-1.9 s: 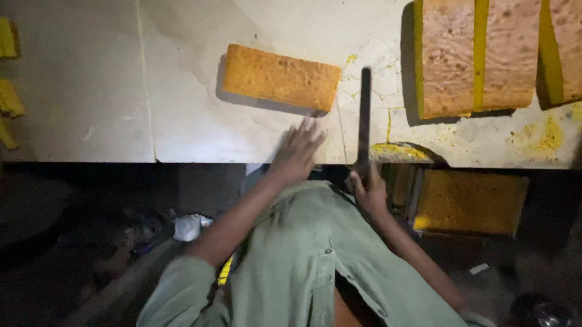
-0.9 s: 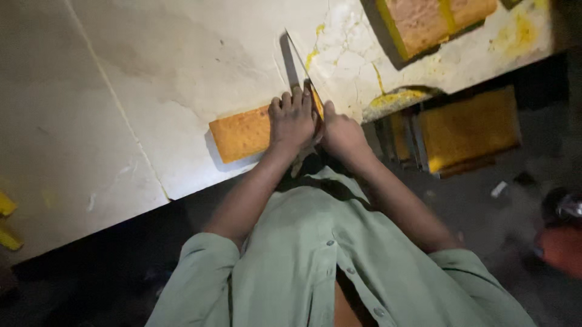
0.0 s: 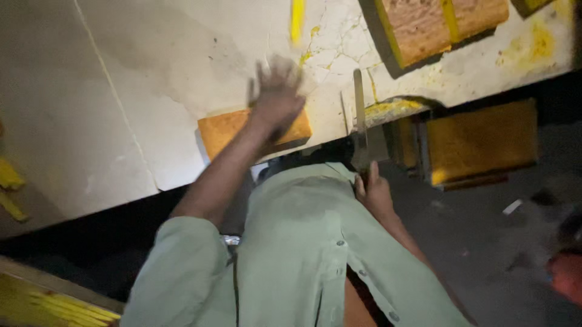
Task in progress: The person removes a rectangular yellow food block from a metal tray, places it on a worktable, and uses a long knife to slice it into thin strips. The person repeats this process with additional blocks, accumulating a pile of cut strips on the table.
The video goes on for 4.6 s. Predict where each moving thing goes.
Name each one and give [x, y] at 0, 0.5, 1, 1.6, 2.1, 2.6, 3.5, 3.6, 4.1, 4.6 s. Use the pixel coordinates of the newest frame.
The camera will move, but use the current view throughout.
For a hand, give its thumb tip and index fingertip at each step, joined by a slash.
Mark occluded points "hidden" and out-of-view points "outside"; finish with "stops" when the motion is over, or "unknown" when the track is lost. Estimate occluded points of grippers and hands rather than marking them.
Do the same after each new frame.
long knife: [360, 118] [333, 107] [246, 30] [260, 69] [260, 75] [279, 117] [309, 6] outside [340, 117] [324, 116]
rectangular yellow cake block: [255, 132] [241, 85] [237, 81] [238, 85] [234, 82] [238, 83] outside [180, 2] [229, 79] [257, 127]
long yellow cake strip: hidden hidden hidden hidden [272, 64] [272, 64] [328, 5] hidden hidden hidden
left hand: [314, 126]/[314, 106] [249, 43]/[233, 15] [251, 62]/[236, 26] [253, 63]/[235, 29] [262, 115]/[252, 87] [260, 111]/[251, 84] [211, 13]/outside [215, 3]/outside [261, 92]/[237, 36] [288, 146]/[281, 95]
right hand: [358, 178]/[371, 163] [347, 164]/[354, 141] [259, 85]/[266, 67] [277, 120]/[280, 101] [277, 131]/[280, 109] [303, 183]/[306, 163] [349, 41]/[346, 42] [364, 10]/[363, 9] [383, 154]/[388, 147] [340, 170]/[346, 148]

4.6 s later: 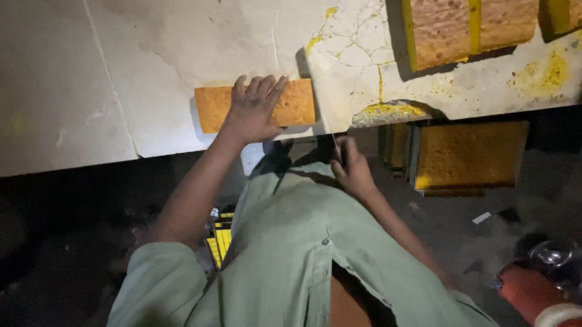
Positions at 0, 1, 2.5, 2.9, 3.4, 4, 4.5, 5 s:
long knife: [326, 104] [317, 74] [293, 62] [308, 85] [311, 121] [310, 124] [291, 108] [276, 55]
rectangular yellow cake block: [256, 105] [258, 105] [263, 99] [264, 102] [265, 102] stops
left hand: [284, 130]/[286, 76] [308, 96]/[299, 60] [296, 95]/[289, 64] [297, 97]/[288, 63] [295, 100]/[284, 66] [289, 99]/[279, 67] [285, 99]/[275, 67] [281, 94]/[268, 64]
right hand: [333, 162]/[343, 141] [324, 147]/[334, 121] [298, 146]/[313, 113] [319, 153]/[327, 123] [319, 182]/[327, 151] [311, 176]/[320, 160] [296, 173]/[305, 142] [288, 136]/[298, 105]

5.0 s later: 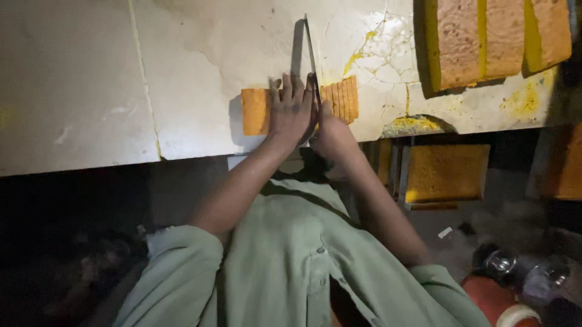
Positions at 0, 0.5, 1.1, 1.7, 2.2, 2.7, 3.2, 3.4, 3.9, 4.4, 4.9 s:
long knife: [314, 68] [315, 84] [313, 97] [311, 112] [317, 139] [301, 89] [299, 74] [298, 105] [292, 70] [295, 106] [297, 129]
left hand: [315, 104]/[308, 75] [312, 105]/[306, 73] [309, 109]/[302, 79] [307, 110]/[299, 79] [302, 110]/[295, 81] [298, 108]/[292, 79] [296, 106]/[290, 76] [295, 109]/[288, 80] [290, 106]/[283, 81] [292, 110]/[283, 79] [285, 104]/[278, 77]
right hand: [318, 144]/[329, 116] [318, 153]/[330, 123] [320, 163]/[327, 140] [324, 173]/[330, 155] [316, 202]/[330, 166] [304, 165]/[319, 131] [299, 147]/[312, 120] [296, 179]/[314, 136] [295, 142]/[304, 118] [305, 173]/[315, 148] [307, 185]/[311, 158]

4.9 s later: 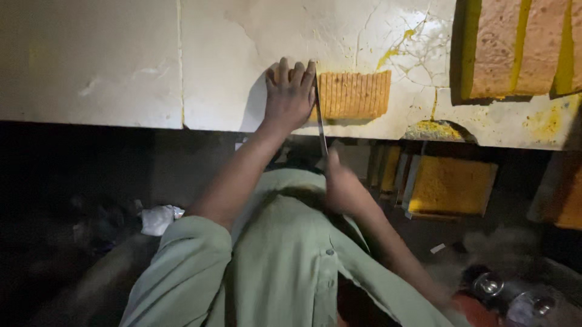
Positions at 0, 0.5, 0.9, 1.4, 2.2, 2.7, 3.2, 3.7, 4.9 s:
long knife: [320, 118] [316, 51] [317, 114] [314, 119] [312, 129] [303, 80] [304, 62] [300, 103] [297, 124]
left hand: [313, 91]/[310, 62] [309, 94]/[308, 65] [311, 98]/[309, 65] [308, 96]/[306, 65] [304, 95]/[302, 65] [300, 91]/[299, 61] [294, 90]/[296, 56] [295, 96]/[291, 62] [288, 94]/[286, 62]
right hand: [323, 176]/[330, 149] [311, 128]/[325, 102] [319, 177]/[328, 153] [301, 182]/[323, 146] [304, 186]/[316, 168] [298, 156]/[315, 121] [301, 136]/[311, 111] [299, 173]/[311, 144] [292, 189]/[303, 157]

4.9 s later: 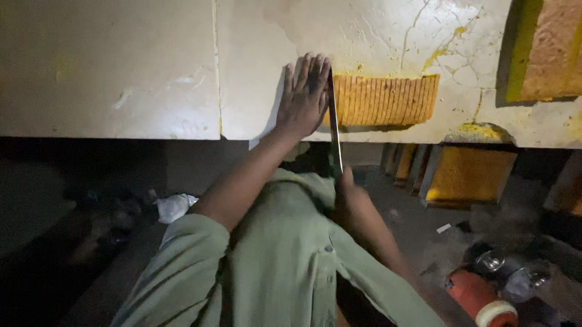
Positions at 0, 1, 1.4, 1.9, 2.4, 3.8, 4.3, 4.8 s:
long knife: [335, 127] [339, 50] [324, 72] [325, 83] [317, 82] [390, 18] outside [281, 7]
rectangular yellow cake block: [375, 100] [375, 100] [377, 101] [379, 102] [377, 100] [335, 79] outside outside
left hand: [324, 95]/[325, 62] [318, 89]/[309, 55] [317, 95]/[314, 62] [317, 94]/[316, 63] [308, 92]/[302, 63] [302, 106]/[277, 71] [210, 7]/outside [202, 17]/outside
right hand: [330, 194]/[340, 162] [323, 135]/[337, 108] [312, 140]/[329, 119] [311, 166]/[328, 142] [311, 159]/[324, 142] [388, 93]/[396, 82] outside [342, 29]/[340, 23]

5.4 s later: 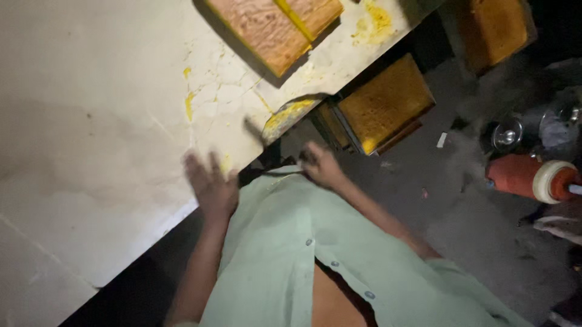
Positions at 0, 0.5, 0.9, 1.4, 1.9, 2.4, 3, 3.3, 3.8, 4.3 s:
long knife: [277, 150] [309, 72] [306, 28] [211, 87] [234, 132] [192, 111] [243, 126] [283, 127] [215, 130] [102, 91]
rectangular yellow cake block: [262, 30] [262, 30] [251, 20] [181, 162] [168, 172] [163, 185] [168, 183] [168, 183] [134, 147] [136, 144]
short yellow cake strip: hidden hidden hidden hidden hidden [221, 130] [221, 130] [186, 107] hidden hidden
left hand: [233, 172]/[211, 152] [233, 86]/[227, 57] outside [166, 174]/[123, 168] [228, 164]/[192, 120] [212, 141]/[189, 121] [235, 156]/[221, 136] [220, 154]/[213, 131] [120, 105]/[90, 86] [133, 113]/[113, 96]
right hand: [298, 158]/[308, 142] [312, 125]/[321, 119] [305, 88]/[311, 81] [252, 135]/[252, 131] [276, 181]/[272, 164] [242, 157]/[239, 137] [272, 182]/[272, 166] [299, 178]/[304, 161] [252, 176]/[250, 157] [134, 137]/[141, 115]

